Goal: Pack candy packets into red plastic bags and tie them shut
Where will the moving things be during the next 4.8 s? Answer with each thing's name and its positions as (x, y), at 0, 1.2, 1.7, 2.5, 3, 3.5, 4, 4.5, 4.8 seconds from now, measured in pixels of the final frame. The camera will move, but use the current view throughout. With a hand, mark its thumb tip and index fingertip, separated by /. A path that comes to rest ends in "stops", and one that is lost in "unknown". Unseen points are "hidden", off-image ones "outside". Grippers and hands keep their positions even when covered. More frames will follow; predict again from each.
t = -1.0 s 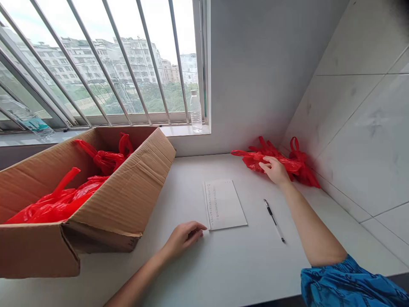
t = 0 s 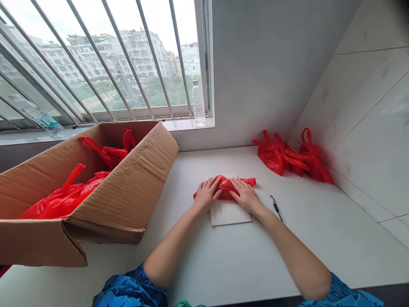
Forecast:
knotted red plastic bag of candy: (225, 188) (220, 196) (221, 204) (223, 205) (226, 203) (227, 198) (227, 198) (229, 193) (229, 192)
left hand: (221, 191)/(222, 179) (215, 190)/(217, 186) (215, 189)/(221, 192) (220, 195)/(222, 191) (228, 206)/(227, 196) (222, 208)/(225, 189) (222, 208)/(223, 186) (218, 200)/(215, 178) (218, 199)/(215, 178)
right hand: (230, 192)/(229, 181) (224, 192)/(223, 186) (227, 191)/(223, 191) (235, 185)/(230, 195) (236, 184)/(231, 190) (242, 182)/(235, 185) (241, 183)/(235, 185) (245, 183)/(241, 183) (245, 183)/(241, 182)

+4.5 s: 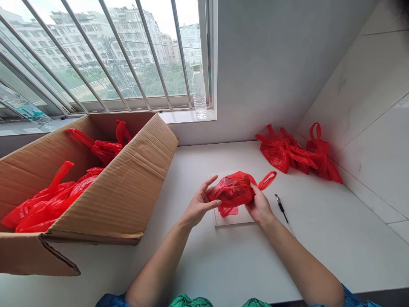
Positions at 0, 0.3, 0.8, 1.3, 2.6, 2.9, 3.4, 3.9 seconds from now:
knotted red plastic bag of candy: (233, 192) (233, 192) (232, 192) (234, 193) (228, 203) (228, 205) (226, 204) (226, 202)
left hand: (222, 201)/(218, 176) (222, 201)/(217, 176) (220, 197)/(216, 176) (222, 200)/(217, 178) (225, 198)/(226, 191) (228, 201)/(227, 190) (222, 196)/(223, 187) (224, 198)/(223, 188)
right hand: (249, 181)/(244, 181) (249, 182)/(244, 180) (247, 183)/(243, 182) (247, 183)/(242, 181) (232, 194)/(228, 190) (232, 192)/(228, 187) (233, 195)/(230, 186) (238, 191)/(232, 185)

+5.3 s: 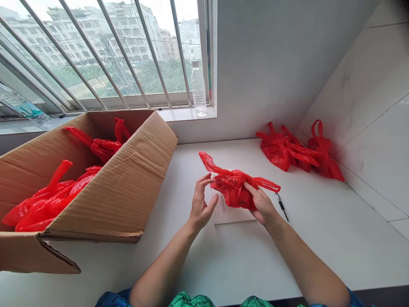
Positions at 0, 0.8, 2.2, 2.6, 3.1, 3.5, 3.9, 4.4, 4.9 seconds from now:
knotted red plastic bag of candy: (235, 189) (228, 202) (224, 207) (223, 208) (223, 208) (225, 205) (234, 192) stops
left hand: (216, 195)/(216, 182) (220, 191)/(225, 197) (216, 187)/(215, 201) (216, 189)/(214, 202) (215, 189)/(215, 202) (212, 188)/(218, 197) (225, 198)/(230, 194) (217, 189)/(222, 195) (221, 195)/(221, 191)
right hand: (244, 181)/(239, 181) (237, 187)/(229, 189) (232, 194)/(222, 198) (233, 197)/(222, 196) (232, 197)/(222, 194) (235, 192)/(226, 192) (248, 180)/(240, 180) stops

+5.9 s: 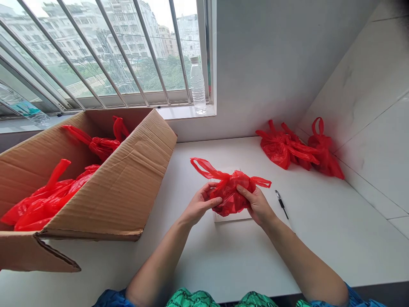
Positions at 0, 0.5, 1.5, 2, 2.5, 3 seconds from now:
knotted red plastic bag of candy: (231, 194) (228, 197) (226, 198) stops
left hand: (222, 198)/(221, 187) (223, 196)/(220, 182) (221, 195)/(221, 188) (209, 183)/(212, 189) (222, 196)/(223, 180) (223, 198)/(222, 184)
right hand: (239, 185)/(233, 185) (240, 183)/(232, 182) (238, 185)/(228, 188) (234, 188)/(237, 197) (227, 193)/(225, 178) (225, 195)/(222, 183)

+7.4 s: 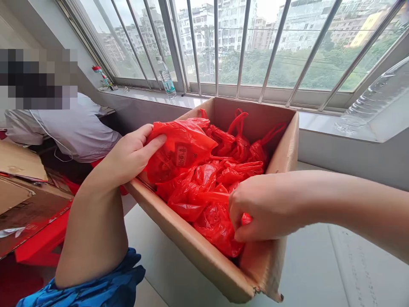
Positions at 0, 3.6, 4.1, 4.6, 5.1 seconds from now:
knotted red plastic bag of candy: (179, 151) (169, 160) hidden hidden hidden
left hand: (167, 137)/(171, 133) (170, 143)/(160, 143) unknown

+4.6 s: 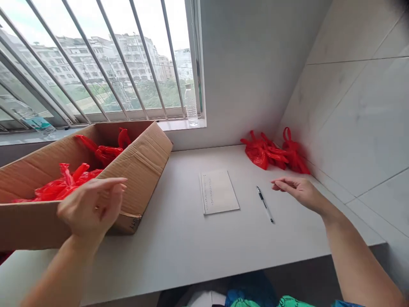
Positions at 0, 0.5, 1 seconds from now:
knotted red plastic bag of candy: (257, 153) (257, 153) (249, 151)
left hand: (122, 191)/(121, 184) (193, 181)/(194, 185) (193, 184)/(195, 188)
right hand: (276, 184)/(271, 185) (249, 164)/(250, 156) (245, 152)/(246, 150)

